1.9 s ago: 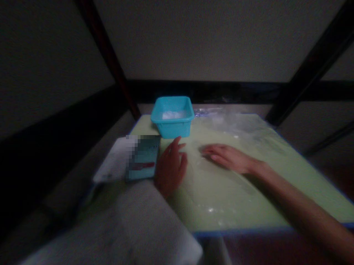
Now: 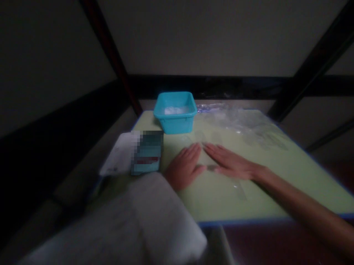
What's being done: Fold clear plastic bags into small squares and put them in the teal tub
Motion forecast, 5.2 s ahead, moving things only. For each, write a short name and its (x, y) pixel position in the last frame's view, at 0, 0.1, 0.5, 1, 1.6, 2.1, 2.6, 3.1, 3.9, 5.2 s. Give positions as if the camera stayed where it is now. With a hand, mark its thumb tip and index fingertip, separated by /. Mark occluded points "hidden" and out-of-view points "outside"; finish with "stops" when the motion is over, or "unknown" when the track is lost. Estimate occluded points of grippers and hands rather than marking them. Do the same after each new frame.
clear plastic bag: (213, 174) (213, 173) (211, 173) (212, 173) (212, 172) (211, 172) (211, 172) (211, 170) (212, 166) (207, 152)
left hand: (204, 166)/(203, 149) (201, 160)/(202, 146) (188, 142)/(198, 154) (191, 145)/(200, 158) (191, 144)/(200, 158) (191, 145)/(200, 158) (192, 144)/(200, 158) (191, 144)/(200, 157) (191, 143)/(200, 158) (198, 153)/(193, 156)
right hand: (214, 174)/(205, 149) (217, 172)/(206, 148) (247, 204)/(245, 209) unknown

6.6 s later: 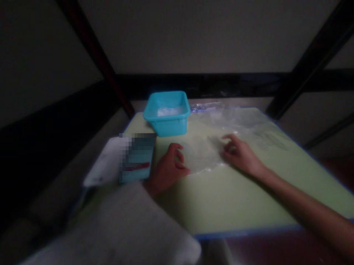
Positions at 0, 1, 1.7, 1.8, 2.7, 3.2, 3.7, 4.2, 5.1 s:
left hand: (189, 172)/(184, 152) (187, 154)/(179, 143) (187, 152)/(191, 142) (191, 153)/(197, 146) (202, 168)/(201, 149) (209, 171)/(207, 151) (207, 174)/(202, 152) (202, 158)/(200, 143) (198, 162)/(190, 144)
right hand: (224, 153)/(221, 141) (221, 147)/(221, 136) (225, 145)/(224, 136) (225, 145)/(221, 139) (217, 160)/(215, 141) (207, 162)/(206, 145) (212, 165)/(215, 143) (207, 159)/(206, 143) (215, 165)/(216, 140)

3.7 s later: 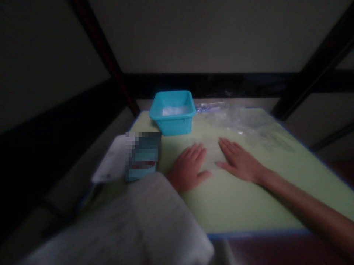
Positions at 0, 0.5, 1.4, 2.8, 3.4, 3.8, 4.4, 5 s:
clear plastic bag: (211, 154) (207, 153) (208, 152) (213, 153) (218, 151) (222, 159) (217, 167) (216, 165)
left hand: (211, 174)/(206, 152) (206, 158)/(204, 143) (201, 161)/(193, 143) (200, 171)/(200, 164) (197, 157)/(198, 159) (201, 152)/(194, 158) (190, 147)/(189, 145) (204, 166)/(207, 154)
right hand: (216, 165)/(219, 143) (211, 159)/(210, 143) (219, 164)/(220, 140) (237, 166)/(233, 167) (240, 151)/(240, 154) (247, 144)/(250, 147) (237, 139)/(239, 140) (219, 168)/(210, 150)

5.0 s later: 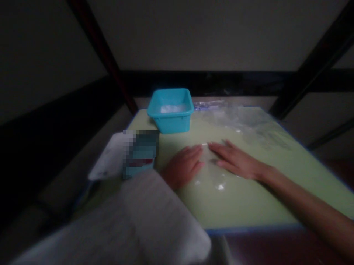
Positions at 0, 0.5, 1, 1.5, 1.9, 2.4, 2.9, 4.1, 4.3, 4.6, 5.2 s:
clear plastic bag: (213, 163) (215, 161) (216, 163) (214, 166) (212, 166) (206, 163) (207, 164) (204, 162) stops
left hand: (202, 164)/(205, 152) (198, 158)/(199, 148) (197, 155)/(197, 145) (195, 157)/(201, 153) (195, 156)/(201, 151) (193, 155)/(199, 145) (190, 153)/(195, 145) (203, 171)/(196, 147) (201, 172)/(193, 147) (188, 144)/(195, 148) (186, 141)/(192, 153)
right hand: (216, 166)/(207, 148) (227, 149)/(220, 141) (232, 142)/(228, 137) (233, 143)/(229, 141) (232, 145)/(232, 148) (227, 161)/(227, 159) (226, 178)/(216, 144) (211, 170)/(206, 144) (212, 169)/(206, 144) (223, 163)/(217, 161) (231, 181)/(236, 186)

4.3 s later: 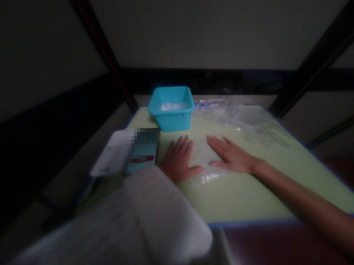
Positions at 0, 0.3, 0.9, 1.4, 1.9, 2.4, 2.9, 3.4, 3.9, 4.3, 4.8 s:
clear plastic bag: (204, 159) (204, 160) (204, 159) (204, 160) (203, 160) (203, 160) (204, 160) (203, 152) (200, 147) stops
left hand: (202, 169)/(193, 144) (189, 141)/(196, 145) (187, 138)/(193, 150) (188, 138)/(193, 150) (188, 139)/(193, 150) (188, 138)/(194, 150) (188, 138)/(194, 151) (183, 139)/(187, 152) (183, 141)/(183, 147) (184, 148)/(181, 144) (183, 147)/(182, 144)
right hand: (212, 166)/(207, 141) (224, 160)/(217, 157) (231, 177)/(236, 182) (232, 173)/(237, 180) (231, 174)/(234, 179) (230, 169)/(230, 171) (228, 163)/(219, 163) (225, 158)/(218, 158) (215, 141)/(215, 137) (216, 141)/(215, 134) (216, 139)/(212, 133)

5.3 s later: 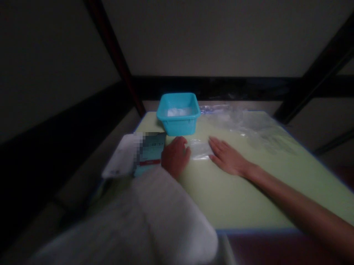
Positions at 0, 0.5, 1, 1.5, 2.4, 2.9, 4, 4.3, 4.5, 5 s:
clear plastic bag: (202, 149) (205, 149) (205, 150) (204, 150) (208, 150) (211, 157) (205, 151) stops
left hand: (188, 149)/(189, 146) (219, 162)/(208, 144) (212, 160)/(200, 144) (204, 160)/(195, 145) (192, 155)/(191, 141) (201, 161)/(208, 148) (213, 181)/(220, 163) (213, 181)/(221, 165) (212, 182)/(221, 165) (211, 183)/(221, 166)
right hand: (210, 157)/(208, 142) (211, 157)/(208, 143) (211, 156)/(210, 143) (213, 156)/(212, 142) (226, 143)/(224, 142) (228, 161)/(230, 160) (231, 164)/(226, 169) (230, 165)/(229, 174) (231, 166)/(230, 175) (232, 162)/(223, 165)

